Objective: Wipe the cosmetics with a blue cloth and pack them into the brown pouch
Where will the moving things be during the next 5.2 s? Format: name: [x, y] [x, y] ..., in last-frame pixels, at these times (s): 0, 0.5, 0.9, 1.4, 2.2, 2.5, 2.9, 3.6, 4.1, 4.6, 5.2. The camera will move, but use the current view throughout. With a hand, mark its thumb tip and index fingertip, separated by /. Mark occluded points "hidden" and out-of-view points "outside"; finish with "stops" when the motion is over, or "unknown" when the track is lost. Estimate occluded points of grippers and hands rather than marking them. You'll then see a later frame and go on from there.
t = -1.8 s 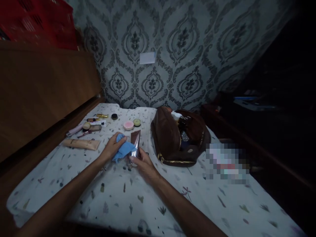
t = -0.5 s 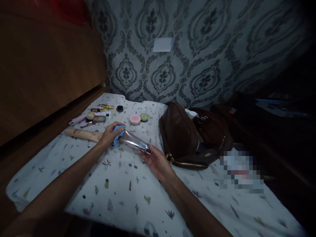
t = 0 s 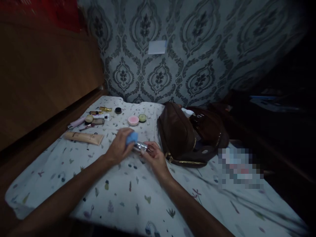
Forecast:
blue cloth: [132, 138] [123, 141] [135, 144] [124, 139] [131, 144] [118, 134] [136, 143] [121, 134] [115, 139] [118, 140] [119, 142]
shiny silver-pink tube: [138, 146] [132, 149] [137, 149] [131, 148] [136, 149] [131, 147] [138, 149] [132, 147] [133, 141] [134, 142] [139, 136]
left hand: [132, 141]/[134, 132] [125, 140]/[124, 142] [135, 144]/[139, 142] [130, 138]/[124, 143] [135, 143]/[132, 145] [122, 131]/[120, 137] [134, 144]/[136, 142] [121, 133]/[124, 132] [125, 131]/[123, 131] [127, 131]/[124, 131] [129, 134]/[125, 134]
right hand: [141, 150]/[144, 145] [140, 152]/[141, 147] [139, 153]/[143, 143] [137, 154]/[140, 146] [138, 155]/[141, 146] [139, 152]/[141, 146] [140, 153]/[142, 147] [140, 154]/[141, 146] [142, 151]/[146, 145] [146, 148]/[148, 144] [151, 143]/[154, 134]

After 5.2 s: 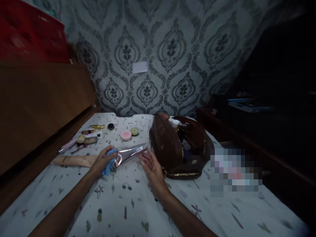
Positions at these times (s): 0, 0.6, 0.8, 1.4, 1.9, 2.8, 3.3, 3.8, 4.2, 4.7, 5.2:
blue cloth: [110, 163] [117, 165] hidden hidden hidden [109, 144] [116, 149] [124, 155] [134, 163] [136, 164] [137, 166]
shiny silver-pink tube: [130, 153] [140, 155] [138, 155] [139, 155] [141, 155] [143, 154] [143, 156] [142, 159] stops
left hand: [119, 153]/[116, 153] [122, 159]/[126, 156] [97, 140]/[98, 137] [103, 144]/[105, 140] [111, 144]/[111, 140] [112, 147]/[115, 145] unknown
right hand: [141, 160]/[145, 148] [136, 170]/[134, 168] [139, 170]/[137, 168] [139, 172]/[134, 163] [139, 173]/[136, 164] [134, 176]/[135, 172] [128, 180]/[130, 177] [192, 140]/[184, 143] [195, 158]/[186, 151] [188, 160]/[186, 152] [191, 164]/[186, 152]

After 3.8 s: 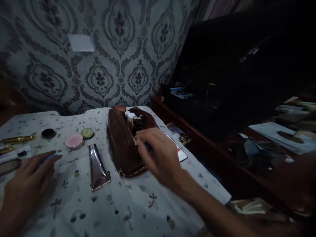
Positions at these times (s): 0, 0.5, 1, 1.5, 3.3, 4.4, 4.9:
blue cloth: [64, 177] [79, 185] [81, 186] [84, 186] [81, 181] [74, 176] hidden
right hand: [138, 142]/[131, 146] [147, 152]/[140, 146] [141, 155]/[140, 146] [144, 159]/[141, 146] [144, 148]/[146, 152] unknown

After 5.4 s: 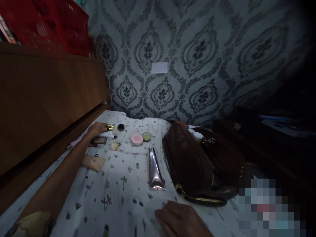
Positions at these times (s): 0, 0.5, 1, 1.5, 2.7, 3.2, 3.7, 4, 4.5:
blue cloth: hidden hidden hidden [128, 162] [126, 186] [127, 185] [128, 187] [129, 186] [126, 190]
gold and black cosmetic bottle: hidden hidden [115, 132] [135, 156] [143, 187] [141, 190] [143, 189] [142, 187] [140, 195]
left hand: [106, 128]/[104, 126] [112, 130]/[111, 128] [117, 135]/[117, 133] [133, 160]/[135, 157] [138, 172]/[141, 168] [139, 173]/[137, 176] [139, 175]/[140, 171] [142, 178]/[136, 177] [138, 176]/[138, 180]
right hand: [154, 213]/[156, 227] [128, 191]/[128, 202] [127, 189]/[128, 199] [141, 176]/[135, 167] [149, 185]/[142, 187] [143, 192]/[139, 186] [148, 190]/[140, 190] [143, 194]/[140, 190] [142, 199]/[136, 196]

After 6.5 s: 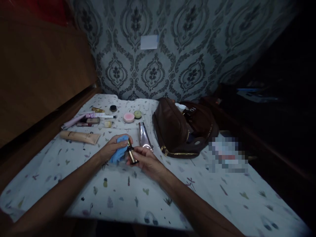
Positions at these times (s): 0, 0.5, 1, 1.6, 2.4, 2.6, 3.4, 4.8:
blue cloth: [119, 149] [125, 149] [124, 155] [121, 157] [122, 156] [123, 156] [200, 143] [196, 158]
gold and black cosmetic bottle: [131, 153] [134, 145] [134, 152] [135, 148] [136, 146] [137, 147] [217, 115] hidden
left hand: [130, 141]/[132, 143] [135, 146]/[136, 144] [137, 143]/[136, 152] [134, 142]/[136, 151] [135, 141]/[133, 149] [136, 141]/[133, 147] [189, 141]/[200, 138] [177, 154]/[189, 149]
right hand: [132, 152]/[130, 153] [135, 147]/[136, 144] [134, 149]/[135, 140] [141, 144]/[141, 138] [139, 144]/[139, 139] [139, 145]/[139, 142] [224, 112]/[219, 110] [210, 131]/[208, 134]

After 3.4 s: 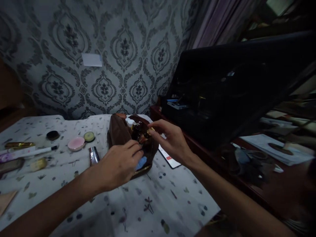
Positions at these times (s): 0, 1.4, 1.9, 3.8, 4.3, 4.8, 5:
blue cloth: [141, 163] [145, 174] [146, 175] hidden [17, 144] [18, 153] [19, 158]
ornate gold cosmetic tube: [20, 145] [20, 145] [20, 145] [20, 145] [20, 145] [28, 143] [32, 142]
left hand: [132, 164]/[141, 156] [129, 177]/[140, 166] [132, 175]/[141, 164] outside [7, 149]/[20, 142] [15, 143]/[23, 140] [29, 144]/[29, 144]
right hand: [149, 131]/[147, 129] [151, 143]/[151, 146] [154, 144]/[155, 148] [87, 205]/[88, 214] [44, 209]/[47, 223] [44, 209]/[49, 222] [45, 200]/[46, 196]

